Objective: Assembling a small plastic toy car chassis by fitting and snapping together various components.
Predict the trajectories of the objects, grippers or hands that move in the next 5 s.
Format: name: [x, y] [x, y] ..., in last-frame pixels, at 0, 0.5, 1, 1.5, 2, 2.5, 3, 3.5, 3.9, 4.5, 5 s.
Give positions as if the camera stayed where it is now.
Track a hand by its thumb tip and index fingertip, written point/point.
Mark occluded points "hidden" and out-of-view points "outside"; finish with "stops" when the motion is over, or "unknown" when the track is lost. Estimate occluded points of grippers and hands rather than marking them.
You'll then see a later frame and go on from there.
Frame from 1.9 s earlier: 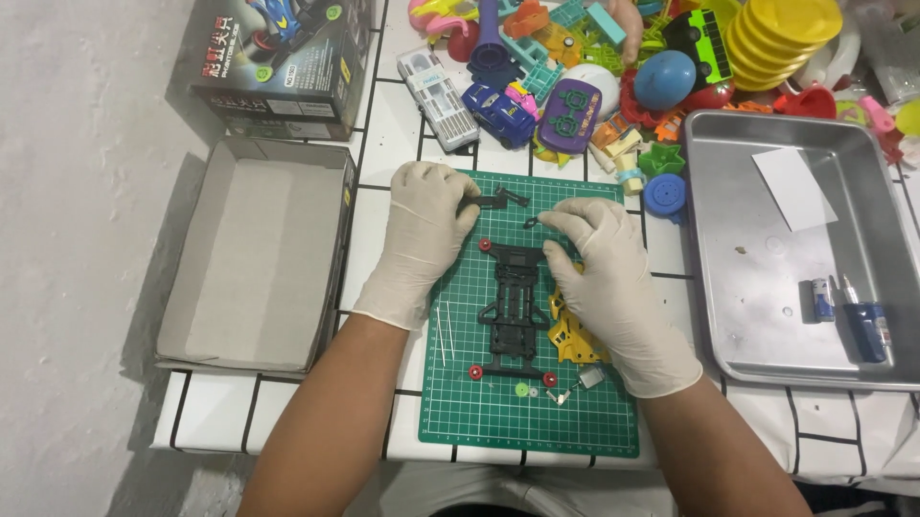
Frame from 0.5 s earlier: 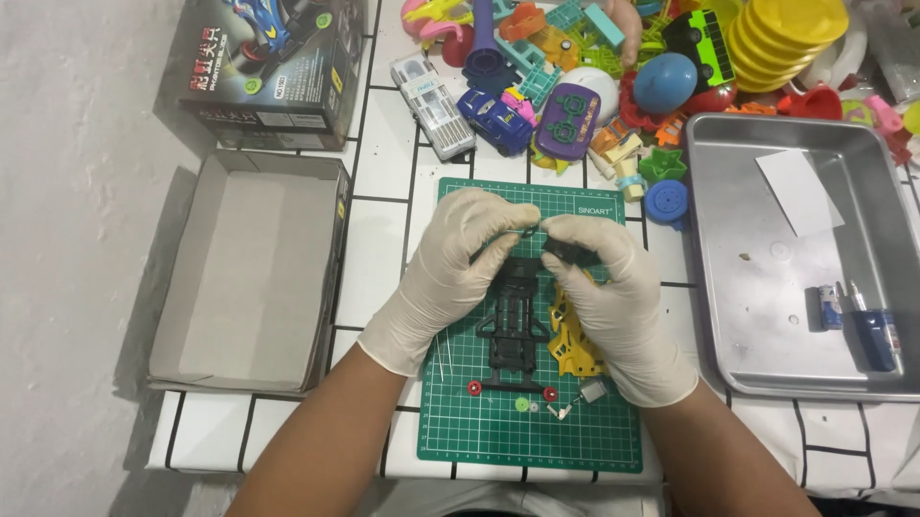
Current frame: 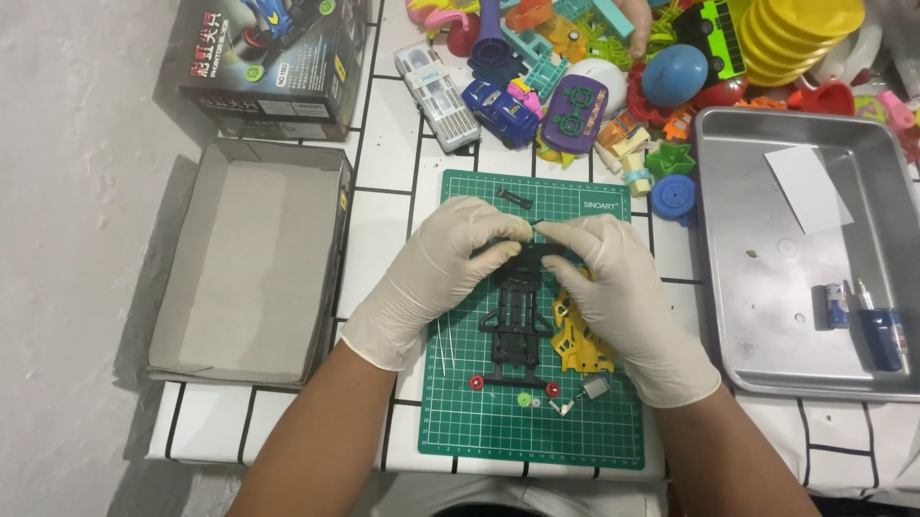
black toy car chassis with red rollers: [516, 316] [514, 316] [516, 320] [515, 322] [520, 320] [526, 319] [522, 317] [522, 272] [534, 266] [546, 275] [549, 274]
small black plastic cover: [529, 248] [528, 250] [521, 267] [518, 269] [517, 267] hidden hidden hidden hidden hidden hidden
left hand: [523, 245]/[531, 231] [519, 245]/[528, 234] [504, 273]/[501, 263] [507, 283]/[491, 270] [506, 274]/[489, 269] [510, 276]/[487, 275] [501, 270]/[477, 281] [514, 230]/[512, 228] [523, 227]/[511, 224] [535, 266]/[517, 237] [551, 271]/[538, 235]
right hand: [550, 257]/[543, 232] [546, 254]/[540, 233] [540, 275]/[535, 261] [535, 282]/[533, 268] [536, 279]/[532, 270] [533, 276]/[528, 270] [538, 277]/[531, 266] [550, 243]/[549, 225] [560, 233]/[575, 216] [574, 258]/[583, 241] [577, 259]/[580, 246]

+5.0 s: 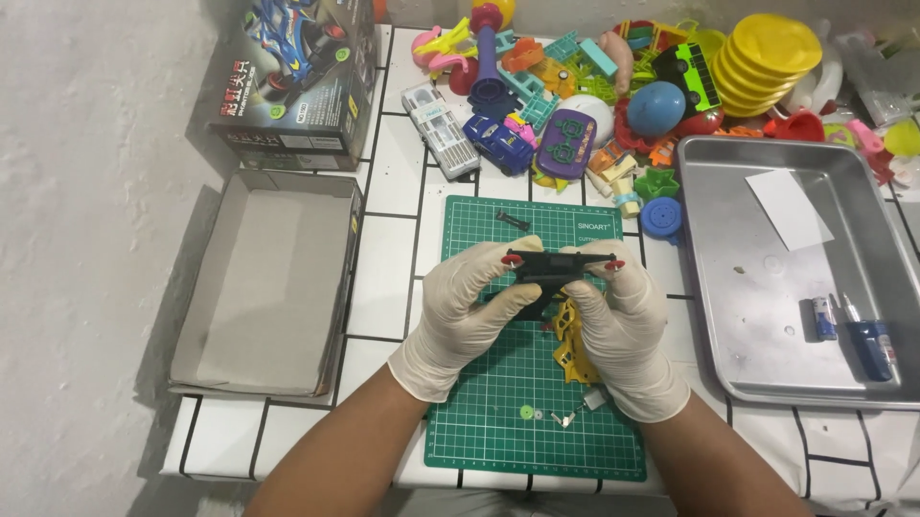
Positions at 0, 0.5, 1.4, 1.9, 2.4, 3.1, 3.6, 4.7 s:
black toy car chassis with red rollers: [546, 286] [545, 283] [542, 282] [534, 288] [524, 298] [524, 298] [520, 300] [514, 324]
left hand: [548, 283]/[536, 250] [541, 265]/[539, 250] [532, 255]/[533, 250] [534, 248]/[527, 239] [537, 249]/[531, 245] [539, 254]/[531, 245] [542, 254]/[532, 246] [488, 210]/[467, 190]
right hand: [573, 272]/[574, 260] [572, 270]/[574, 264] [567, 264]/[564, 255] [566, 250]/[609, 184] [543, 278]/[542, 214] [547, 273]/[543, 215] [543, 274]/[541, 221] [531, 294]/[515, 260]

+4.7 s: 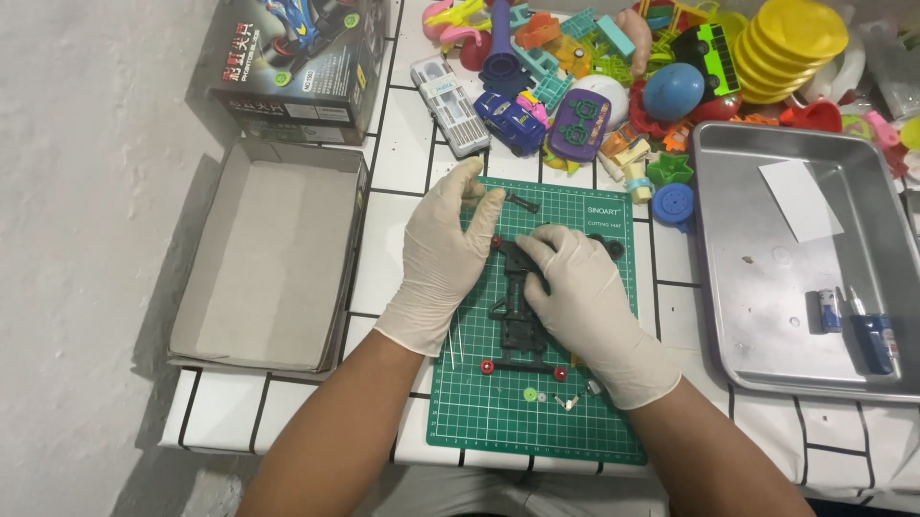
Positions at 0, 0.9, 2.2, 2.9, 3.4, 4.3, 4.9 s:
tiny metal contact piece: [571, 402] [571, 402] [571, 402] [571, 402] [573, 342] [579, 214] [568, 252]
left hand: [499, 186]/[477, 166] [497, 209]/[525, 196] [522, 207]/[509, 180] [517, 224]/[512, 219] [538, 231]/[528, 219] [560, 250]/[556, 230] [572, 258]/[573, 245]
right hand: [537, 275]/[522, 240] [594, 237]/[576, 209] [622, 226]/[606, 211] [629, 247]/[612, 246] [594, 381]/[592, 376] [579, 220]/[583, 224] [570, 248]/[572, 251]

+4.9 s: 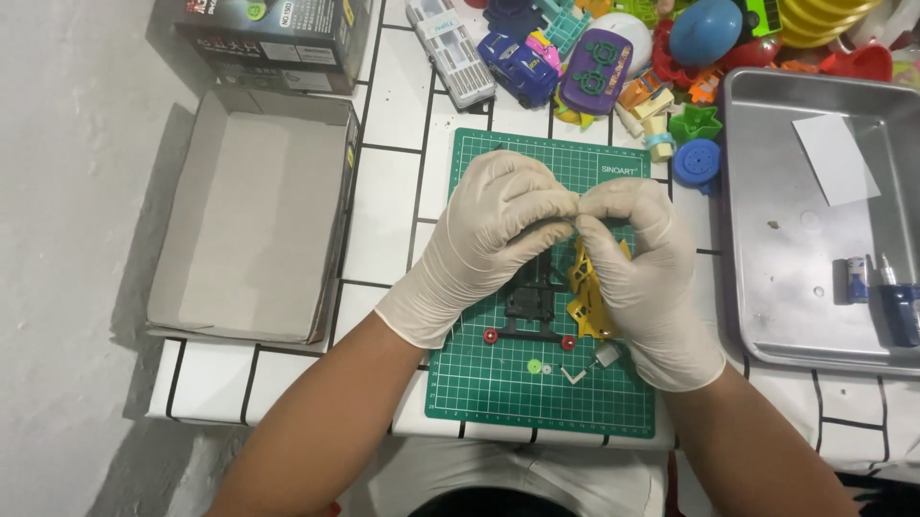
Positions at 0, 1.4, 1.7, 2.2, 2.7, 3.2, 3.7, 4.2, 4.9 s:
black toy car chassis with red rollers: [532, 284] [532, 284] [532, 284] [532, 284] [532, 284] [519, 275] stops
tiny metal contact piece: [578, 215] [577, 220] [575, 220] [577, 221] [568, 226] [526, 287] [514, 285] [512, 286] hidden
left hand: [583, 222]/[585, 207] [587, 227]/[575, 215] [583, 237]/[576, 212] [585, 234]/[582, 211] [557, 201]/[569, 188] [520, 231]/[534, 170] [520, 234]/[534, 202] stops
right hand: [581, 210]/[583, 214] [572, 226]/[578, 225] [576, 226]/[583, 224] [579, 223]/[588, 223] [576, 226]/[574, 230] [534, 291]/[539, 290] [517, 284]/[529, 284] [523, 280]/[531, 279] [523, 292]/[522, 271]

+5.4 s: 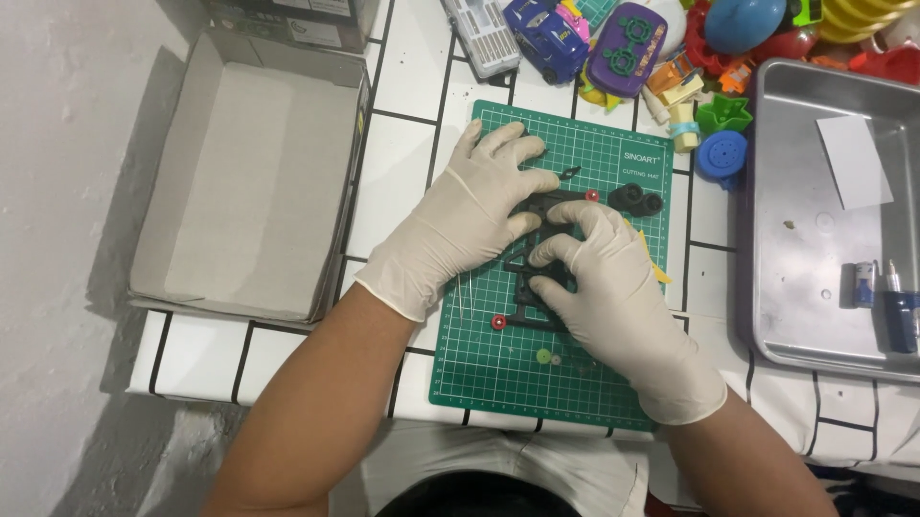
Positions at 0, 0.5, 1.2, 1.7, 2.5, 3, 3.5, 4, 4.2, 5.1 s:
black toy car chassis with red rollers: [535, 258] [540, 261] [541, 260] [540, 259] [546, 260] [569, 197] stops
left hand: [532, 218]/[554, 189] [531, 219]/[554, 190] [536, 221]/[553, 189] [538, 218]/[554, 188] [541, 209]/[564, 169] [630, 212]/[606, 216] [627, 225]/[602, 235] [674, 261]/[658, 240] [676, 255]/[662, 250] [667, 264]/[660, 272]
right hand: [535, 282]/[540, 263] [539, 282]/[536, 255] [582, 263]/[554, 251] [563, 296]/[538, 280] [597, 254]/[562, 204] [600, 209]/[630, 143] [584, 237]/[590, 170] [674, 291]/[676, 151] [768, 264]/[659, 144] [753, 215]/[700, 99]

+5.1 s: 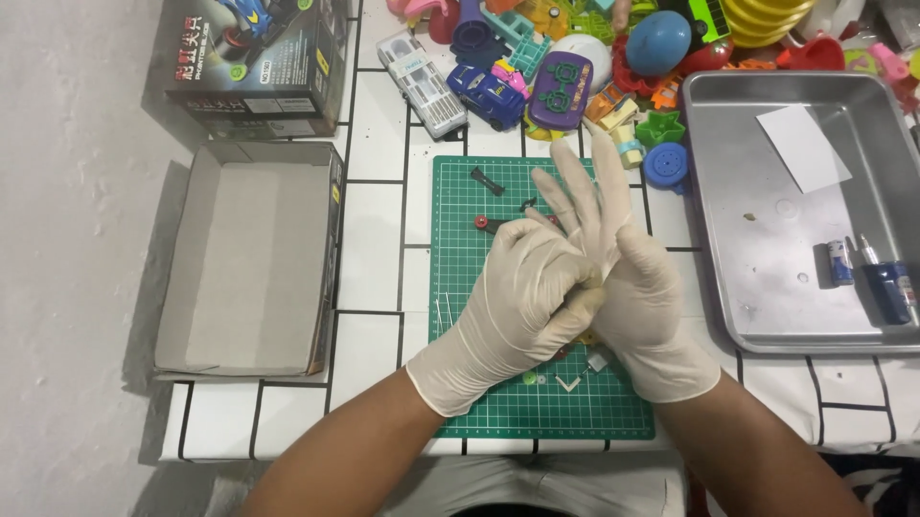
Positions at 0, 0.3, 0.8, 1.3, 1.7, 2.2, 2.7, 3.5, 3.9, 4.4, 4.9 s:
left hand: [594, 275]/[588, 283] [580, 282]/[585, 276] [572, 244]/[574, 240] [564, 242]/[562, 245] [562, 246]/[560, 250] [597, 289]/[599, 294] [605, 288]/[596, 287] [619, 282]/[611, 265] [599, 276]/[593, 274] [615, 327]/[623, 284] [618, 317]/[624, 275]
right hand: [625, 225]/[595, 131] [551, 279]/[572, 153] [549, 209]/[556, 154] [542, 215]/[549, 160] [534, 233]/[541, 167] [541, 217]/[530, 169] [565, 204]/[560, 158] [562, 215]/[561, 157] [539, 220]/[531, 165] [509, 246]/[535, 166] [504, 222]/[539, 166]

